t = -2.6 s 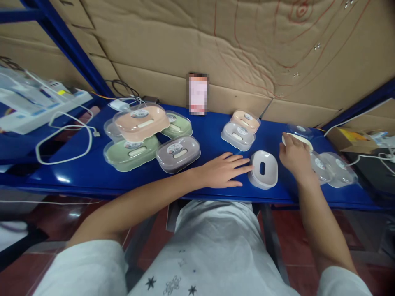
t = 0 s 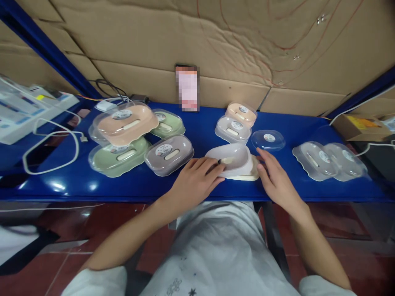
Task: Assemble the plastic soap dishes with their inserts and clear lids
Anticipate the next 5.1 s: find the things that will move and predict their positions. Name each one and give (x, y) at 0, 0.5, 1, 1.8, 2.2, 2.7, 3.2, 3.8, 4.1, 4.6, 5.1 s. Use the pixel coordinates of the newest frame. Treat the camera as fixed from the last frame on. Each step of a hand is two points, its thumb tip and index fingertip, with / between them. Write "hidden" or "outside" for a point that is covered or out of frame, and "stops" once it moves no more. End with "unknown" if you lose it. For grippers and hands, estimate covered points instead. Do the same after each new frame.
small gray soap dish insert: (230, 160) (226, 161) (220, 162) (222, 167) (221, 169) (222, 169) (222, 170) (222, 165) (221, 153) (233, 127) (233, 127)
small cream soap dish base: (246, 172) (226, 165) (221, 164) hidden hidden hidden hidden hidden hidden hidden hidden
small clear lid: (268, 140) (268, 140) (264, 141) (222, 164) (220, 165) (222, 165) (222, 166) (222, 161) (221, 150) (233, 123) (233, 123)
small gray soap dish insert: (233, 130) (233, 130) (233, 130) (233, 130) (233, 130) (233, 130) (233, 130) (225, 132) (259, 144) (273, 131) (273, 131)
small clear lid: (235, 126) (235, 126) (235, 126) (235, 126) (235, 126) (235, 126) (235, 126) (225, 128) (260, 140) (275, 126) (275, 126)
large gray soap dish insert: (169, 155) (169, 155) (169, 155) (169, 155) (169, 155) (169, 155) (169, 155) (169, 155) (169, 155) (169, 155) (201, 152)
large clear lid: (167, 150) (167, 150) (167, 150) (167, 150) (167, 150) (167, 150) (167, 150) (167, 150) (167, 150) (167, 150) (201, 147)
large gray soap dish insert: (315, 161) (315, 161) (315, 161) (315, 161) (315, 161) (315, 161) (315, 161) (315, 161) (315, 161) (310, 157) (261, 161)
large clear lid: (318, 158) (318, 158) (318, 158) (318, 158) (318, 158) (318, 158) (318, 158) (318, 158) (318, 158) (312, 153) (263, 156)
left hand: (222, 179)/(223, 168) (216, 178)/(222, 170) (213, 175)/(216, 171) (216, 179)/(217, 152) (216, 180)/(216, 151) (217, 180)/(219, 156) (216, 180)/(220, 156) (219, 177)/(218, 164) (217, 163)/(218, 150) (202, 167)/(205, 142) (199, 161)/(208, 153)
right hand: (257, 167)/(255, 149) (235, 180)/(233, 160) (261, 157)/(264, 142) (237, 182)/(226, 167) (237, 182)/(225, 167) (239, 182)/(227, 168) (236, 183)/(225, 170) (233, 146)/(230, 132) (267, 153)/(262, 143) (305, 156)/(317, 144) (265, 175)/(263, 154)

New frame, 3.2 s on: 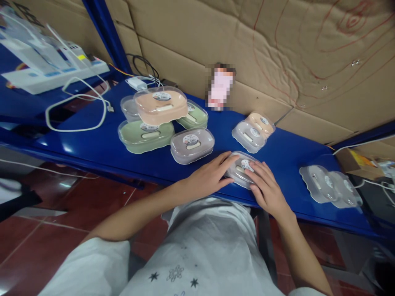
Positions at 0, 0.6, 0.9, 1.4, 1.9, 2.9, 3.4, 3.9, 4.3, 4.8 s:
small gray soap dish insert: (242, 170) (244, 166) (243, 155) (262, 134) (262, 134) (262, 134) (257, 131) (266, 128) (269, 124) (262, 122)
small clear lid: (243, 166) (243, 162) (243, 152) (262, 130) (262, 130) (262, 130) (256, 128) (261, 126) (261, 122) hidden
small gray soap dish insert: (249, 136) (249, 136) (282, 155) (321, 145) stops
small clear lid: (250, 133) (249, 132) (283, 151) (323, 141) stops
small peach soap dish: (260, 125) (260, 125) (260, 125) (260, 125) (260, 125) (268, 123) (266, 119) (266, 119) (266, 119) (276, 124)
small clear lid: (263, 121) (263, 121) (263, 121) (263, 121) (263, 121) (279, 122) hidden hidden hidden (337, 132)
large gray soap dish insert: (192, 146) (192, 146) (192, 146) (192, 146) (222, 149) (221, 140) stops
large clear lid: (191, 141) (191, 141) (191, 141) (191, 141) (223, 144) (225, 134) stops
large gray soap dish insert: (319, 183) (319, 183) (319, 183) (319, 179) (277, 171) (265, 163) stops
large clear lid: (323, 180) (323, 180) (323, 180) (320, 176) (278, 167) (267, 158) stops
left hand: (232, 179)/(242, 157) (236, 177)/(237, 164) (236, 163)/(239, 151) (226, 163)/(235, 141) (220, 157)/(229, 151) (251, 157)/(251, 142) stops
right hand: (249, 186)/(246, 171) (253, 151)/(251, 138) (281, 166)/(277, 155) (313, 176)/(325, 168) (276, 185)/(278, 165) (272, 127)/(271, 122) (264, 135)/(258, 129) (261, 128)/(254, 124) (253, 131)/(250, 122) (252, 134)/(246, 131)

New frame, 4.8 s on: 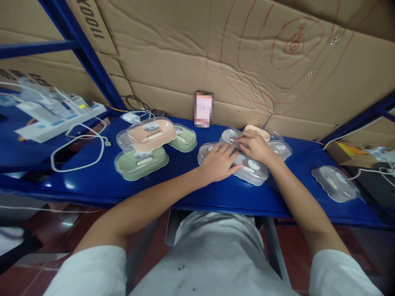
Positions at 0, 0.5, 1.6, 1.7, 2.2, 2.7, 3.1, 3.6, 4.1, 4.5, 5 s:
small gray soap dish insert: (231, 138) (232, 136) (242, 133) stops
small gray soap dish insert: (280, 150) (280, 150) (275, 157) (274, 158) (271, 158) (264, 136) (251, 130) (257, 129) stops
small clear lid: (280, 147) (280, 147) (276, 154) (276, 155) (275, 153) hidden hidden hidden (289, 159) stops
small peach soap dish: (257, 132) (267, 134) (267, 138) stops
large clear lid: (252, 165) (252, 165) (252, 165) (252, 165) (252, 165) (252, 165) (252, 165) (252, 166) (246, 153) (239, 146) (243, 161)
left hand: (242, 166)/(237, 153) (242, 166)/(237, 152) (240, 165)/(244, 156) (240, 165)/(243, 156) (240, 166)/(244, 156) (243, 176)/(245, 156) (242, 173)/(244, 156) (244, 170)/(243, 155) (237, 156)/(235, 146) (242, 177)/(247, 168) (244, 169)/(248, 160)

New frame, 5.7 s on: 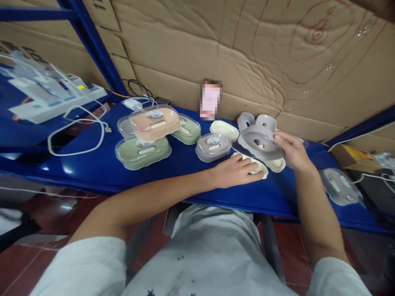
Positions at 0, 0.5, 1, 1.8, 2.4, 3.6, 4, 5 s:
large gray soap dish insert: (214, 147) (214, 147) (214, 147) (227, 149) (229, 141) (230, 144) (250, 129) (252, 120)
large clear lid: (213, 141) (213, 141) (219, 143) (226, 144) (228, 135) (227, 134) (232, 122) hidden
large cream soap dish base: hidden hidden hidden hidden (229, 156) (229, 156) (229, 156) (229, 144)
large gray soap dish insert: (261, 144) (240, 119) (237, 120) (232, 122) stops
large cream soap dish base: (253, 166) (259, 165) (244, 127) (267, 129) stops
large gray soap dish insert: (341, 187) (341, 187) (341, 187) (341, 187) (341, 187) (341, 187) (341, 187) (328, 177)
large clear lid: (344, 183) (344, 183) (344, 183) (344, 183) (344, 183) (344, 183) (344, 183) (340, 175)
left hand: (251, 172)/(260, 173) (248, 169)/(251, 169) (239, 140)/(240, 137) (229, 160)/(237, 138) (225, 152)/(230, 128) (229, 149)/(233, 139) (225, 156)/(247, 127) (236, 159)/(234, 157)
right hand: (270, 137)/(261, 139) (249, 119)/(242, 115) (248, 131)/(243, 123) (248, 128)/(241, 126) (231, 153)/(224, 120) (232, 153)/(229, 149) (249, 135)/(245, 131) unknown

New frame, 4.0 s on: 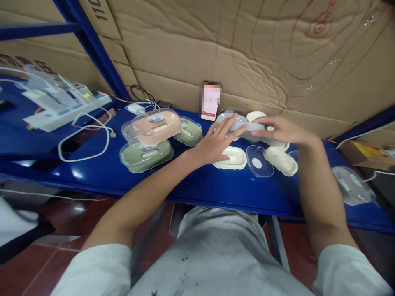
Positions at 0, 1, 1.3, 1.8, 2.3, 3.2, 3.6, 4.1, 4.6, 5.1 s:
large gray soap dish insert: (250, 129) (249, 121) stops
large cream soap dish base: (230, 158) (229, 145) (234, 147) stops
large gray soap dish insert: (353, 185) (336, 176) (333, 173) (233, 126) (240, 129) (252, 107) stops
large clear lid: (356, 180) (346, 172) (343, 171) (278, 103) (252, 113) hidden hidden hidden hidden hidden
large cream soap dish base: hidden hidden hidden hidden (231, 140) (239, 127) (244, 122) (261, 153) stops
large peach soap dish insert: (157, 127) (157, 127) (157, 127) (157, 127) (157, 127) (157, 127) (157, 127) (157, 127) (181, 120) (251, 152)
large clear lid: (156, 119) (156, 119) (156, 119) (156, 119) (156, 119) (156, 119) (156, 119) (156, 119) (175, 113) (251, 148)
left hand: (227, 157)/(247, 127) (237, 160)/(236, 157) (255, 177)/(261, 149) (245, 136)/(227, 112) (243, 134)/(226, 116) (240, 129)/(226, 112) (235, 119)/(227, 107) (225, 140)/(226, 119) (197, 130)/(186, 105) (255, 149)/(257, 134)

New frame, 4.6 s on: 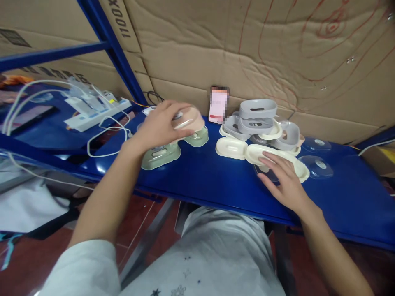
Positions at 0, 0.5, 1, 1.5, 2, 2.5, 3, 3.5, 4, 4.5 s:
large peach soap dish insert: (187, 122) (254, 154) (253, 148) (277, 140) (258, 146) (256, 129) (266, 157) (260, 150) (270, 159) (271, 157)
large clear lid: (182, 115) (254, 150) (235, 129) (226, 139) (224, 146) stops
large cream soap dish base: hidden hidden (250, 149) (277, 141) (258, 145) (305, 144) (308, 154) stops
green soap dish with clear lid: (197, 136) (197, 136) (197, 136) (197, 136) (197, 136) (197, 136) (197, 136) (197, 136) (204, 140) (215, 146)
left hand: (202, 131)/(193, 108) (259, 151)/(261, 137) (241, 135)/(244, 121) (231, 156)/(242, 141) (256, 167)/(260, 151) (251, 149)/(255, 139) (250, 159)/(261, 156) (206, 147)/(208, 122) unknown
right hand: (258, 177)/(256, 157) (271, 148)/(265, 138) (272, 143)/(268, 125) (304, 131)/(298, 123) (269, 147)/(271, 129) (311, 133)/(326, 121) (319, 138)/(327, 141) (247, 168)/(243, 166) (234, 174)/(230, 174) (244, 167)/(244, 154)

